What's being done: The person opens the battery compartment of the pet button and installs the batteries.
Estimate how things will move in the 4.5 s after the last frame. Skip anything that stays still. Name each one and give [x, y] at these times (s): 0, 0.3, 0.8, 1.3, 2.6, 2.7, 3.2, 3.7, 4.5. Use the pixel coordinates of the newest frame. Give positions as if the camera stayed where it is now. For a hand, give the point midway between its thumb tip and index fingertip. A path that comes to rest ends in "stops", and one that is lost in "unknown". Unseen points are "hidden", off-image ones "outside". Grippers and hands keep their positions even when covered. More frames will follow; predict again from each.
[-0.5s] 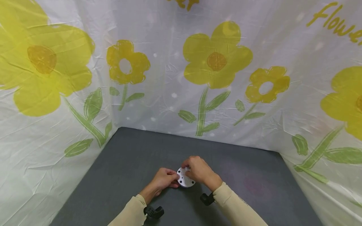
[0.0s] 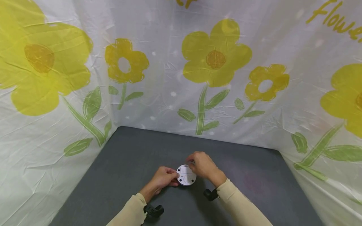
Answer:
round white pet button with blue top: [186, 175] [186, 175] [186, 175] [187, 176] [186, 175] [186, 175] [186, 171] [187, 163] [187, 170]
left hand: [176, 175] [176, 175] [176, 175] [176, 175] [176, 176] [176, 176] [177, 169] [178, 158] [180, 167]
right hand: [185, 163] [184, 165] [184, 165] [184, 166] [194, 177] [193, 178] [190, 173] [191, 161] [189, 169]

